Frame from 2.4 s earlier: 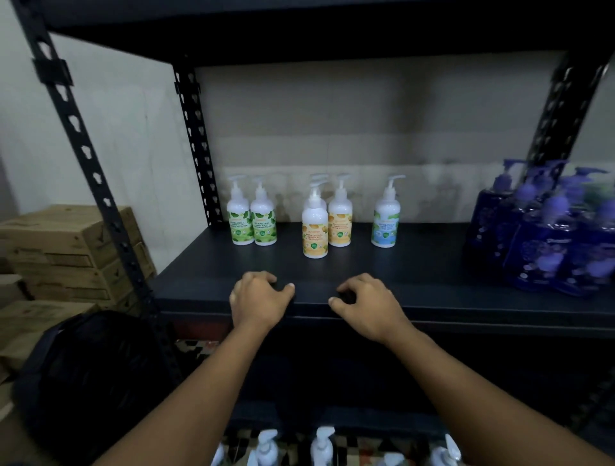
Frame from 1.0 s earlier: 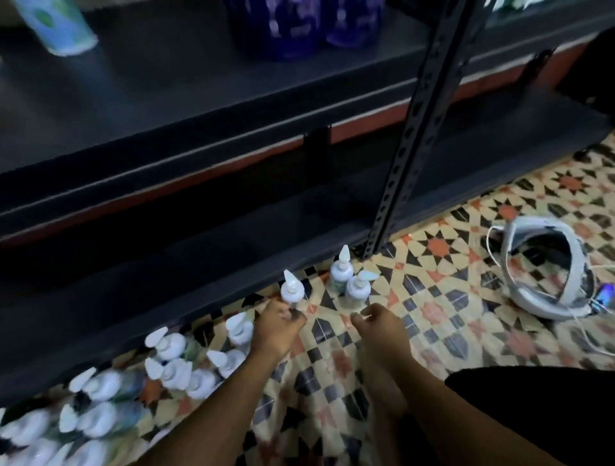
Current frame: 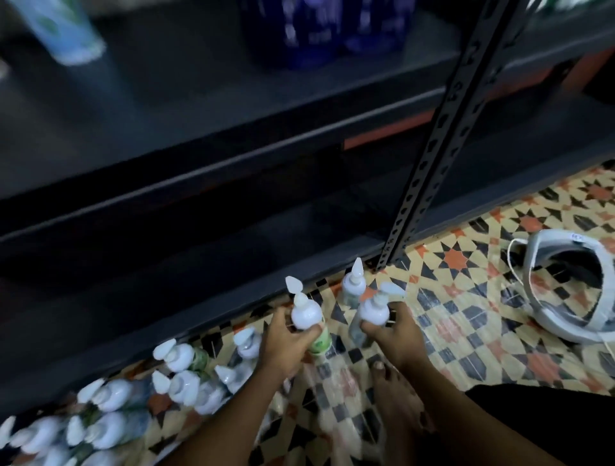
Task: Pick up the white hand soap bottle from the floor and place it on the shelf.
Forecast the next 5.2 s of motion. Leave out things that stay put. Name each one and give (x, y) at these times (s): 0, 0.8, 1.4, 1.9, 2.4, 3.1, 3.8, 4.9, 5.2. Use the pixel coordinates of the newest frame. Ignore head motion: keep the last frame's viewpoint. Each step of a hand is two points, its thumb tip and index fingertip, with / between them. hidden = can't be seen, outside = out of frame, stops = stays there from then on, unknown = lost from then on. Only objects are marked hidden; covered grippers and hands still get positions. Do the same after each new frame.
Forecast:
white soap bottle with green label: (310, 325) outside hidden hidden outside outside outside outside outside
white soap bottle with blue label: (370, 319) (50, 462) hidden hidden outside outside outside outside outside

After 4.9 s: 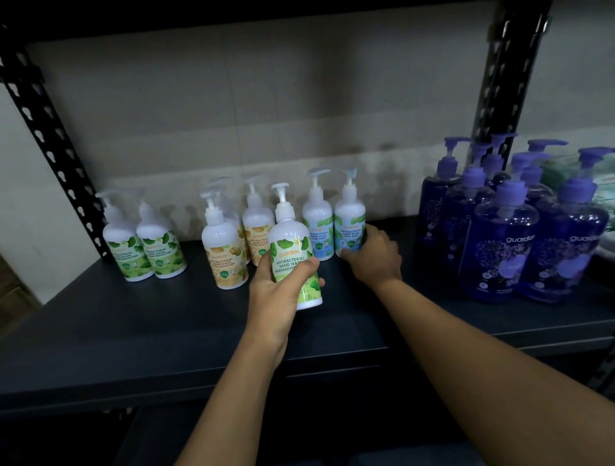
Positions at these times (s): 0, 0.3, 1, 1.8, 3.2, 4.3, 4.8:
white soap bottle with green label: (293, 261) (277, 269) (61, 331) (74, 307) (99, 266) (102, 271) (102, 271)
left hand: (315, 261)/(303, 250) (305, 269)/(291, 255) (122, 326)/(95, 296) (109, 331)/(74, 315) (124, 280)/(103, 275) outside outside
right hand: (339, 249)/(357, 235) (344, 250)/(370, 235) (184, 330)/(217, 302) (182, 326)/(216, 305) (177, 328)/(196, 298) outside outside

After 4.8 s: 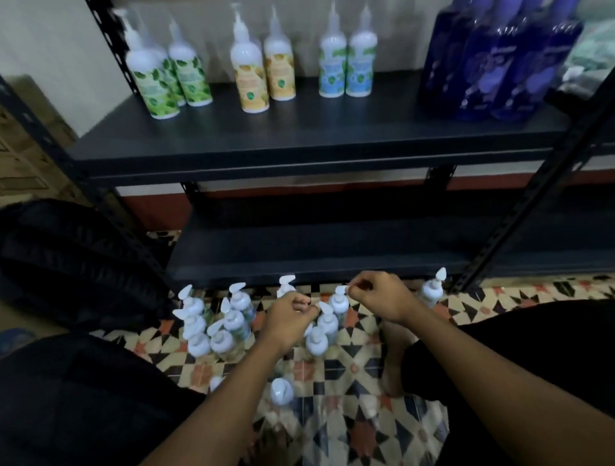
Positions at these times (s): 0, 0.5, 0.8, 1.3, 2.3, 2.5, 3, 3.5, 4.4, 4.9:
white soap bottle with orange label: (317, 343) (317, 343) (317, 342) (319, 344) (249, 161) (248, 175) (269, 178) (281, 162) (270, 75) (274, 75)
white soap bottle with blue label: (328, 325) (328, 325) (328, 325) (339, 333) (314, 176) (321, 183) (337, 182) (346, 167) (339, 66) (335, 69)
left hand: (316, 307)/(310, 308) (325, 355)/(321, 348) (327, 351)/(318, 346) (331, 347)/(318, 340) (249, 135)/(250, 129) (249, 145)/(258, 163) (261, 140)/(282, 159) (305, 171)/(287, 137) (295, 76)/(275, 71) (298, 78)/(280, 73)
right hand: (348, 289)/(349, 294) (340, 335)/(338, 318) (329, 335)/(326, 309) (335, 340)/(338, 322) (309, 162)/(307, 146) (314, 161)/(312, 175) (330, 146)/(320, 162) (330, 180)/(338, 150) (319, 81)/(340, 59) (311, 99)/(338, 72)

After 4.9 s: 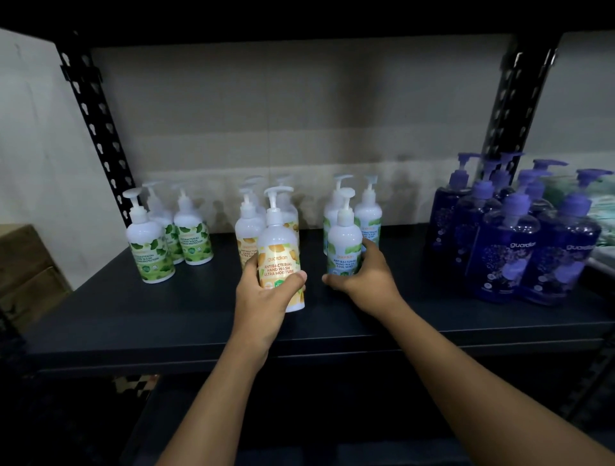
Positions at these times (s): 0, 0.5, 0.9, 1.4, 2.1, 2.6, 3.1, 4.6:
white soap bottle with orange label: (281, 264) (281, 267) (282, 267) (281, 268) (283, 269) (291, 271) (288, 265) (286, 243)
left hand: (307, 274)/(287, 259) (307, 275)/(287, 259) (307, 274)/(286, 259) (309, 275)/(287, 261) (307, 283)/(291, 265) (314, 285)/(296, 271) (313, 293)/(267, 282) (301, 281)/(272, 276)
right hand: (319, 278)/(346, 246) (324, 269)/(343, 253) (325, 265)/(344, 251) (324, 265)/(344, 251) (333, 294)/(357, 268) (336, 298)/(354, 280) (336, 298)/(354, 281) (341, 302)/(355, 294)

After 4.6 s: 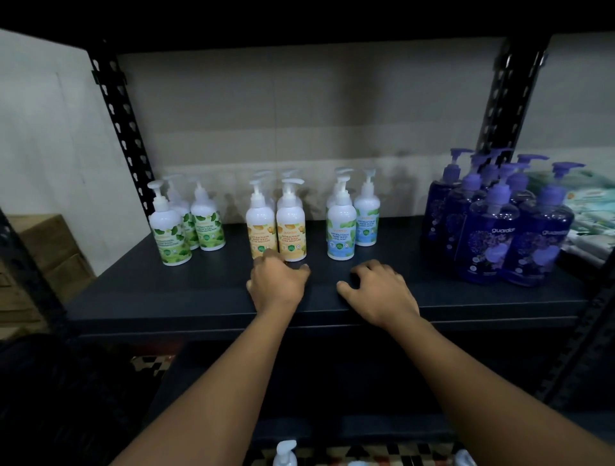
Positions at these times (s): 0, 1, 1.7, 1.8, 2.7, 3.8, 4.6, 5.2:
white soap bottle with blue label: hidden hidden outside outside (343, 441) (243, 350) (270, 326) (323, 254)
white soap bottle with blue label: hidden hidden (467, 463) (467, 463) (429, 458) (305, 357) (346, 333) (384, 235)
left hand: (305, 263)/(280, 259) outside outside outside (353, 428)/(346, 417) (249, 345)/(255, 334) (291, 331)/(280, 313) (342, 258)/(333, 244)
right hand: (340, 281)/(353, 276) outside outside outside (412, 437)/(425, 427) (305, 366)/(309, 328) (325, 341)/(354, 294) (364, 246)/(389, 223)

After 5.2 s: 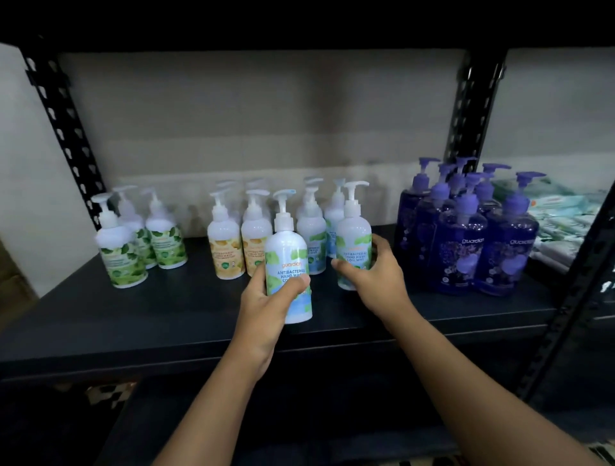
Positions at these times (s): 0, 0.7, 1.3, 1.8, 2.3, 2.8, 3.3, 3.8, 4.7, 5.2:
white soap bottle with blue label: (287, 274) (287, 273) (287, 273) (288, 274) (312, 264) (317, 271) (318, 262) (316, 258) (315, 263) (315, 263)
white soap bottle with blue label: (354, 250) (348, 249) (341, 242) stops
left hand: (308, 278)/(299, 262) (306, 278)/(297, 263) (305, 278)/(297, 263) (307, 277)/(297, 263) (329, 270)/(308, 251) (332, 283)/(308, 259) (333, 284)/(308, 270) (328, 278)/(307, 268) (290, 357)/(272, 337) outside
right hand: (334, 261)/(360, 236) (336, 279)/(362, 257) (331, 265)/(349, 251) (330, 264)/(350, 251) (352, 292)/(365, 272) (353, 293)/(365, 274) (353, 293)/(365, 274) (354, 293)/(365, 275) (329, 359)/(329, 345) outside

